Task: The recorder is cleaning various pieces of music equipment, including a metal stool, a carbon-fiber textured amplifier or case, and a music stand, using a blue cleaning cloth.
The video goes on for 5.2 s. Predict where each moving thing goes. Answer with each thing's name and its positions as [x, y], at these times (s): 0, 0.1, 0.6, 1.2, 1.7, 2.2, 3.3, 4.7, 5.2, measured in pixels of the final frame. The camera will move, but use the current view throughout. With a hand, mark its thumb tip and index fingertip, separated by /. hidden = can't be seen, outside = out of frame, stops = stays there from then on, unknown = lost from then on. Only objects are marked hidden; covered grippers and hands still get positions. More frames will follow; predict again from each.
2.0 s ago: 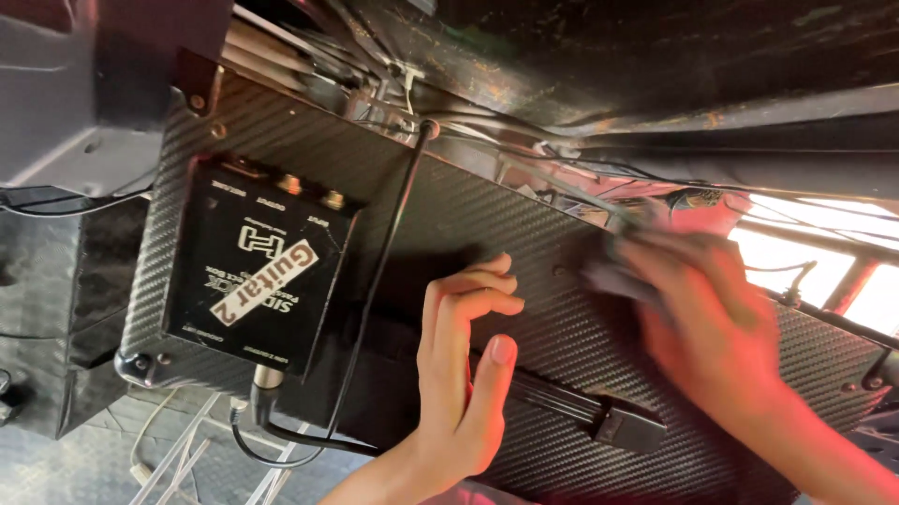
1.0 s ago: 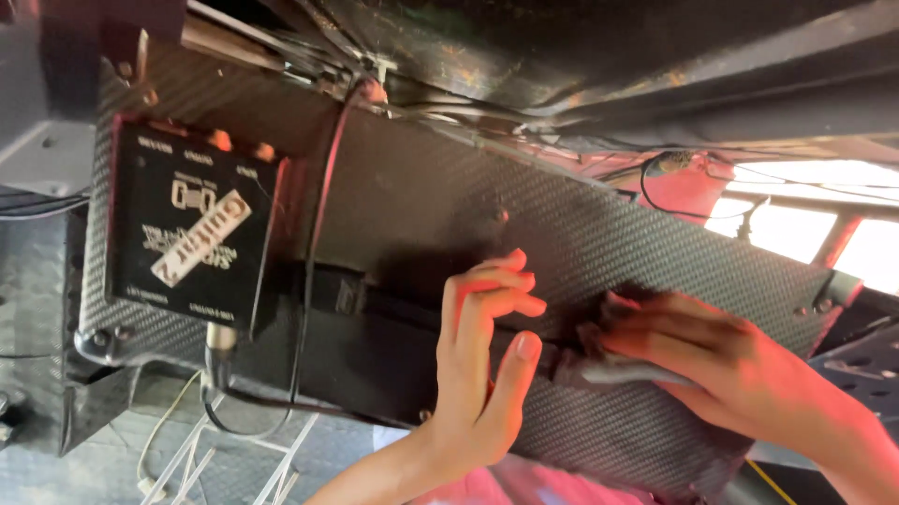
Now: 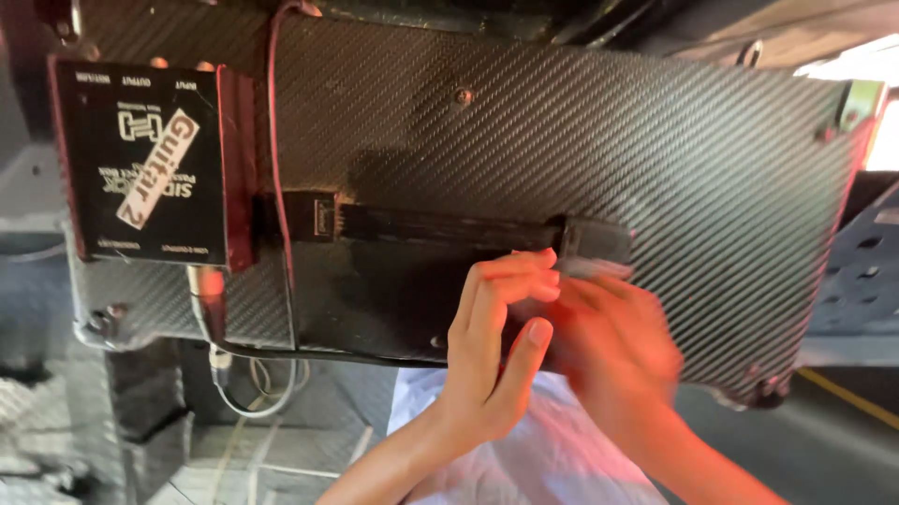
blue-grey cleaning cloth: [587, 276] [510, 246] [500, 262] [507, 321] [374, 297] [256, 323] [361, 379] [407, 299] [340, 334]
black direct box labelled Guitar 2: [149, 166] [149, 166] [149, 166] [149, 166] [149, 166] [149, 166] [250, 275] [236, 254] [287, 264]
black cable with silver XLR plug: [208, 297] [208, 297] [208, 297] [208, 297] [208, 297] [207, 277] hidden hidden hidden
left hand: [545, 318]/[550, 289] [511, 328]/[520, 296] [469, 368]/[476, 340] [432, 397]/[411, 389] [237, 342]/[203, 336] [199, 297]/[176, 288] [288, 366]/[305, 342] [298, 372]/[270, 317] [300, 368]/[294, 313]
right hand: [545, 323]/[546, 299] [489, 316]/[484, 298] [500, 314]/[493, 283] [505, 320]/[508, 303] [376, 295]/[375, 270] [234, 327]/[261, 286] [330, 365]/[346, 363] [384, 295]/[398, 266] [337, 301]/[357, 235]

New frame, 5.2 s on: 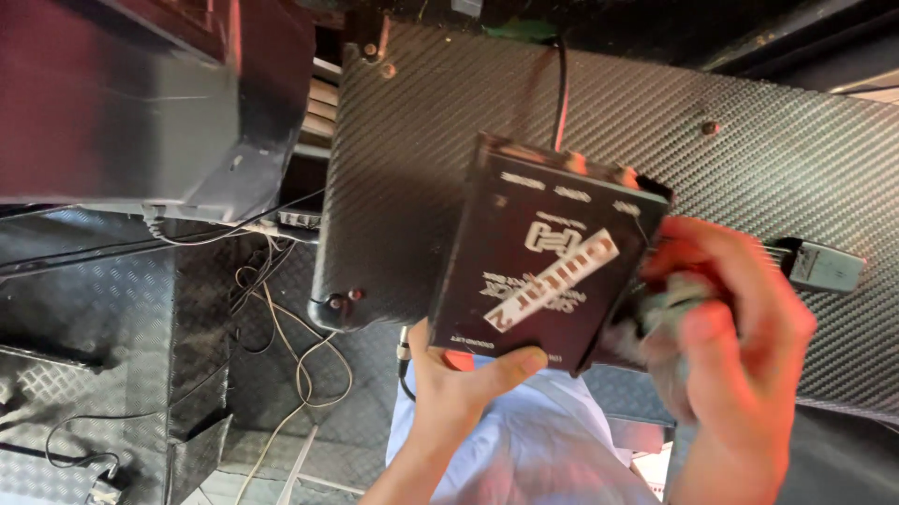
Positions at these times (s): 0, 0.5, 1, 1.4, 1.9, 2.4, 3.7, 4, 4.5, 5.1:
blue-grey cleaning cloth: [663, 323] [582, 385] [313, 372] [312, 374] [602, 438] outside [365, 476] [326, 354] hidden hidden
black direct box labelled Guitar 2: [548, 261] [491, 339] [375, 304] [370, 290] [457, 336] [545, 383] [404, 363] [377, 376] [377, 379] [385, 350]
left hand: [541, 360]/[522, 309] [463, 366]/[446, 302] [292, 319]/[338, 289] [287, 305]/[332, 261] [388, 295]/[437, 294] [537, 385]/[514, 326] [267, 366]/[372, 276] [288, 414]/[376, 273] [293, 378]/[319, 264] [322, 330]/[332, 250]
right hand: [689, 290]/[670, 236] [530, 370]/[565, 288] [343, 406]/[304, 359] [342, 416]/[300, 372] [550, 449]/[561, 408] outside/[582, 475] [406, 493]/[341, 453] [375, 381]/[332, 341] [420, 377]/[433, 300] [376, 382]/[434, 296]

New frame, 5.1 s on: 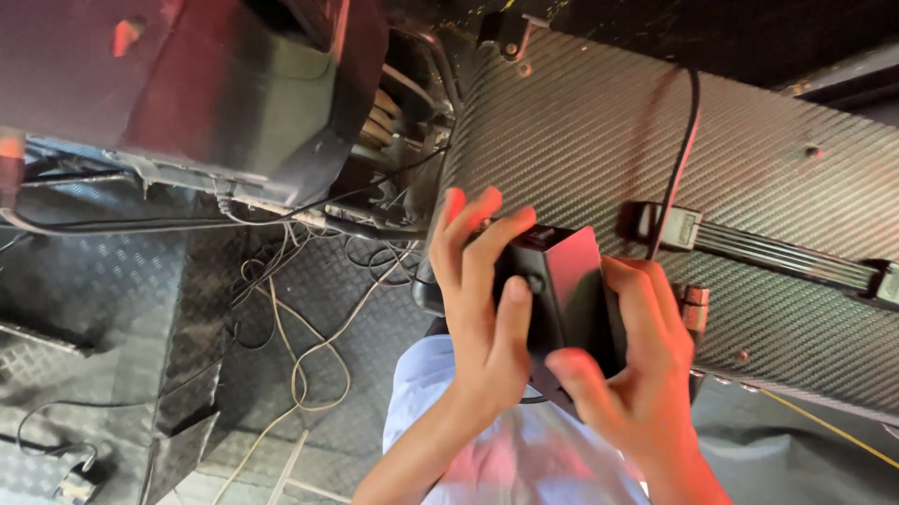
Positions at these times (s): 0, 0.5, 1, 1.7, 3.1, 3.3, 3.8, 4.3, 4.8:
blue-grey cleaning cloth: hidden [554, 286] [537, 421] [853, 487] outside outside outside outside outside
black direct box labelled Guitar 2: [559, 311] [551, 348] [566, 309] [849, 414] outside outside outside outside outside
left hand: [527, 282]/[515, 213] [529, 260]/[535, 226] [534, 239]/[552, 220] [766, 408]/[721, 306] outside outside outside outside outside
right hand: [542, 344]/[603, 265] [546, 314]/[548, 254] [555, 421]/[564, 365] [790, 458]/[862, 422] outside outside outside outside outside

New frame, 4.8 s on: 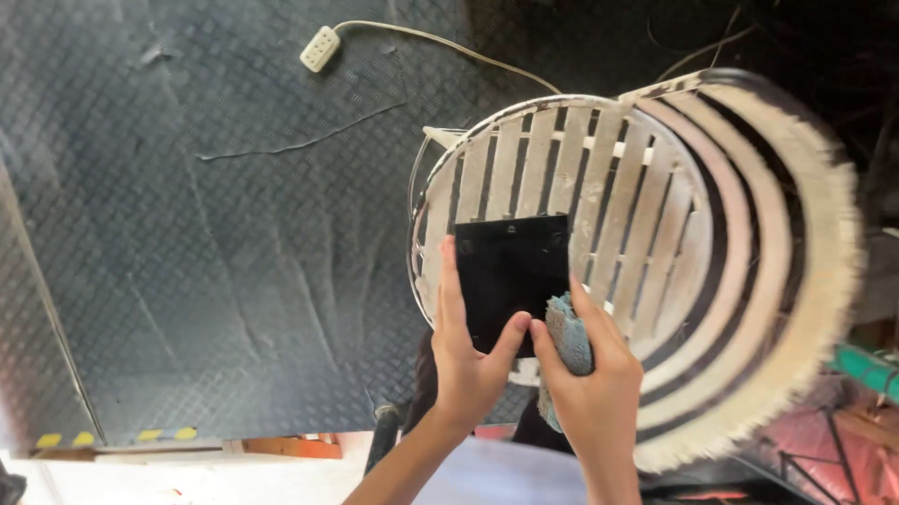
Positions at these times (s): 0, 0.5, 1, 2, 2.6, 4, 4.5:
blue-grey cleaning cloth: [566, 344] [555, 296] [798, 431] outside outside outside outside
black direct box labelled Guitar 2: [513, 281] [510, 210] [696, 319] hidden hidden hidden hidden
left hand: [525, 317]/[445, 245] [509, 274]/[476, 208] [733, 447]/[727, 431] outside outside outside outside
right hand: [535, 322]/[569, 271] [525, 277]/[569, 244] [818, 482]/outside outside outside outside outside

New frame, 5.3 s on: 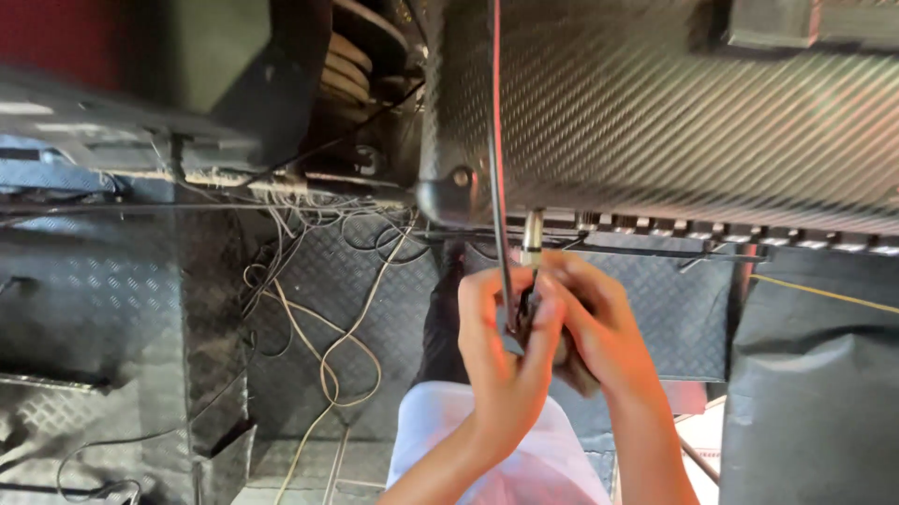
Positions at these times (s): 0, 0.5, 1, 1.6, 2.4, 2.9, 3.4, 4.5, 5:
blue-grey cleaning cloth: [562, 351] [542, 333] [534, 345] [513, 360] outside outside outside outside outside
short black jack cable: [501, 252] [458, 271] [468, 267] [443, 255] outside outside outside outside outside
left hand: [549, 299]/[528, 281] [515, 302]/[520, 283] [516, 321]/[515, 302] [504, 319]/[508, 273] outside outside outside outside outside
right hand: [551, 288]/[547, 266] [529, 258]/[518, 278] [532, 271]/[506, 282] [527, 301]/[526, 316] outside outside outside outside outside

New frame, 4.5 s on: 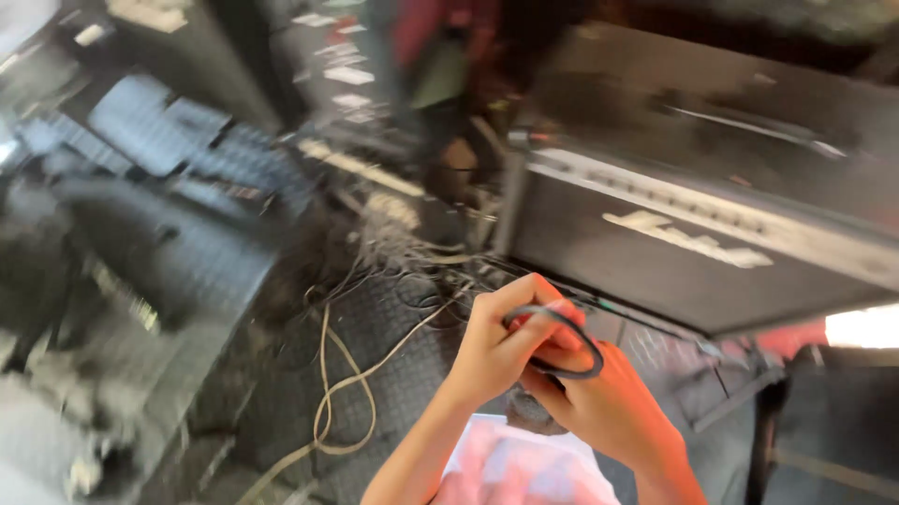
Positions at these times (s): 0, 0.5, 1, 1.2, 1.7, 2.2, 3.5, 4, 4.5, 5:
blue-grey cleaning cloth: [531, 404] outside outside outside outside outside [812, 155] [715, 150] [687, 136] [616, 124]
short black jack cable: [559, 344] outside outside outside outside outside hidden hidden hidden hidden
left hand: [557, 309]/[564, 316] outside outside outside outside outside [781, 209]/[768, 179] [672, 164]/[671, 145] [671, 132]/[674, 119] [607, 111]/[606, 100]
right hand: [526, 379]/[525, 353] outside outside outside outside outside [812, 169]/[827, 154] [714, 154]/[714, 130] [702, 156]/[701, 126] [625, 153]/[619, 125]

